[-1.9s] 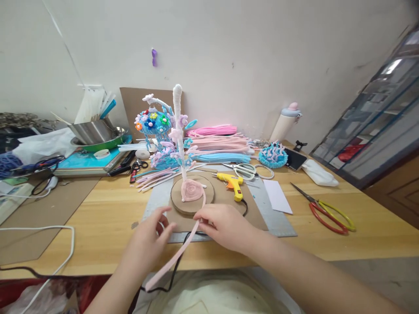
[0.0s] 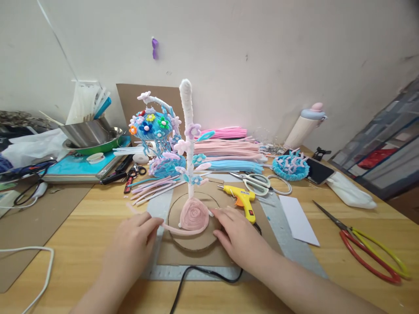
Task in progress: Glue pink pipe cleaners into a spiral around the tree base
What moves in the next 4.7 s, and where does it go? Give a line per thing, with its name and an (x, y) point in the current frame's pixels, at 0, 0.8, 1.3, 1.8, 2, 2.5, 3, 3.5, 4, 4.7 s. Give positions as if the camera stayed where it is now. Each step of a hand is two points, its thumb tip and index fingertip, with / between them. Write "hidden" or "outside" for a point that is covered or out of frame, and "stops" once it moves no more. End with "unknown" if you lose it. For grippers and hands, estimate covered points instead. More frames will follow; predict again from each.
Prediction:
pipe cleaner tree on round cardboard base: (194, 215) (203, 223) (201, 214) (202, 217) stops
long pink pipe cleaner: (167, 228) (171, 236) (181, 227) (172, 223) (177, 229) (175, 216) (169, 216) (167, 214) (174, 202) (178, 214)
left hand: (158, 227)/(165, 226) (182, 232)/(177, 210) (181, 208)/(181, 192) (184, 214)/(185, 200) (190, 224)/(190, 201) (192, 236)/(199, 240) (186, 230)/(193, 236) (185, 227)/(194, 229) (188, 224)/(189, 218) (192, 245)/(203, 233)
right hand: (219, 230)/(208, 213) (213, 267)/(220, 204) (226, 224)/(214, 217) (229, 229)/(213, 213) (228, 229)/(214, 215) (227, 231)/(212, 216) (225, 241)/(207, 235) (225, 245)/(204, 235) (223, 247)/(202, 233) (226, 245)/(206, 229)

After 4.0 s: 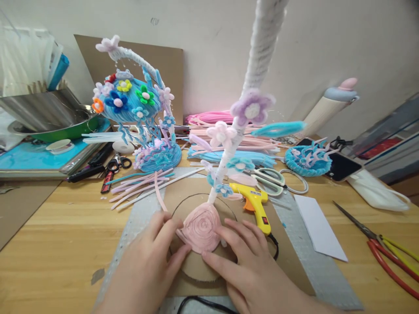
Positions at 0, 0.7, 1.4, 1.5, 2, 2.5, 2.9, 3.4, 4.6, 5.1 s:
long pink pipe cleaner: (164, 209) (170, 226) (175, 220) (176, 220) (165, 231) (165, 233) (166, 231) (166, 230) (166, 231) (169, 228)
left hand: (183, 241)/(184, 232) (189, 274)/(204, 254) (188, 275)/(200, 250) (189, 273)/(200, 249) (195, 291)/(199, 259) (195, 285)/(201, 259) stops
right hand: (232, 272)/(203, 255) (235, 269)/(209, 249) (218, 274)/(227, 212) (216, 275)/(227, 210) (220, 287)/(219, 210) (223, 238)/(215, 234) (219, 233)/(215, 238) (226, 223)/(221, 228) (289, 209)/(290, 208) (283, 198)/(273, 194)

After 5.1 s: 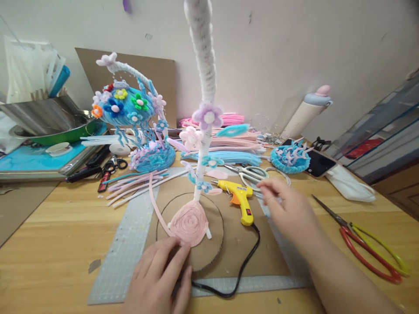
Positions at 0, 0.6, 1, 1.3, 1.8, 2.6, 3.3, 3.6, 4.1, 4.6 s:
pipe cleaner tree on round cardboard base: (190, 224) (190, 224) (189, 224) (189, 225) (189, 225) (189, 225) (188, 224) (189, 225) (194, 222) (191, 234)
long pink pipe cleaner: (161, 221) (161, 218) (160, 218) (160, 218) (160, 217) (160, 218) (160, 217) (157, 222) (157, 234) (153, 270)
left hand: (185, 269)/(189, 246) (184, 266)/(190, 246) (184, 267)/(191, 245) (183, 267)/(191, 246) (184, 267)/(191, 245) (183, 268)/(190, 247) (183, 266)/(190, 245) (180, 270)/(187, 248) (158, 257)/(156, 234) (173, 313)/(169, 276)
right hand: (262, 191)/(254, 188) (214, 250)/(200, 243) (213, 251)/(198, 238) (213, 250)/(198, 239) (217, 256)/(204, 257) (217, 259)/(203, 257) (222, 246)/(207, 241) (198, 272)/(196, 261) (223, 245)/(224, 253) (213, 272)/(209, 243)

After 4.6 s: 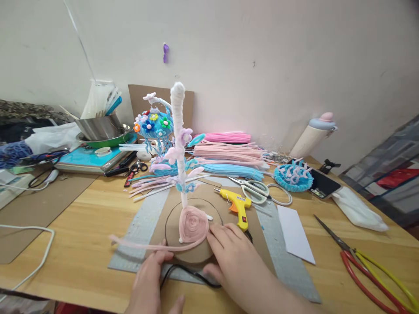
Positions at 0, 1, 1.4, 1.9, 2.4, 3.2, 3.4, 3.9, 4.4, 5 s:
pipe cleaner tree on round cardboard base: (192, 227) (188, 220) (188, 216) (187, 216) (188, 219) (190, 226) (190, 225) (189, 226) (187, 231) (189, 230)
long pink pipe cleaner: (159, 248) (159, 248) (212, 257) (230, 255) (256, 241) (241, 243) (241, 243) (237, 240) (197, 219) (184, 207)
left hand: (170, 286)/(171, 254) (180, 251)/(174, 246) (187, 247)/(182, 246) (156, 235)/(169, 212) unknown
right hand: (206, 263)/(205, 237) (220, 238)/(207, 225) (213, 236)/(204, 228) (215, 238)/(208, 219) (223, 217)/(222, 201) (255, 187)/(257, 192) (257, 187)/(259, 189) (243, 249)/(233, 229) (215, 222)/(201, 217) (203, 224)/(191, 202)

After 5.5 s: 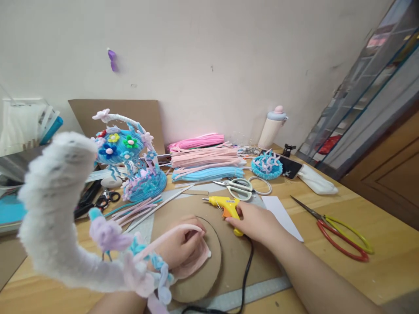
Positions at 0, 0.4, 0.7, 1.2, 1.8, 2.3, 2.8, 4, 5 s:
long pink pipe cleaner: (167, 235) (162, 228) (160, 228) stops
yellow hot glue gun: (228, 208) (245, 191) (272, 199) (245, 226) (233, 231) (233, 232) (239, 238) (247, 250) (259, 220)
right hand: (229, 216)/(237, 216) (244, 207)/(243, 203) (261, 208)/(259, 205) (241, 235)/(235, 235) (229, 235)/(228, 248) (228, 239)/(233, 247) (235, 247)/(239, 253) (246, 260)/(243, 263) (255, 230)/(249, 230)

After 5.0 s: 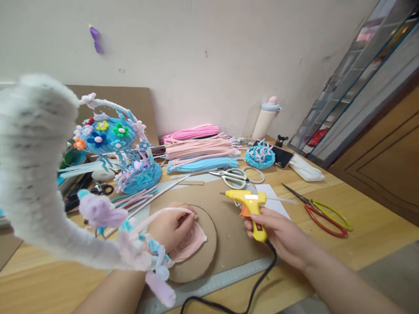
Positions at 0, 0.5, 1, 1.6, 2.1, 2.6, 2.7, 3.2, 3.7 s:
long pink pipe cleaner: (153, 216) (155, 217) (254, 243) (246, 255) (245, 256) (245, 261) (245, 261) (239, 265) (235, 266)
yellow hot glue gun: (251, 203) (232, 203) stops
left hand: (194, 213)/(197, 222) (195, 215)/(199, 222) (185, 219)/(193, 219) (185, 220)/(194, 217) stops
right hand: (248, 214)/(243, 215) (205, 220)/(199, 200) (208, 222)/(203, 224) (210, 231)/(205, 232) (214, 231)/(203, 222) (213, 238)/(204, 231) (213, 240)/(203, 232) (210, 243)/(201, 231) (207, 240)/(201, 231)

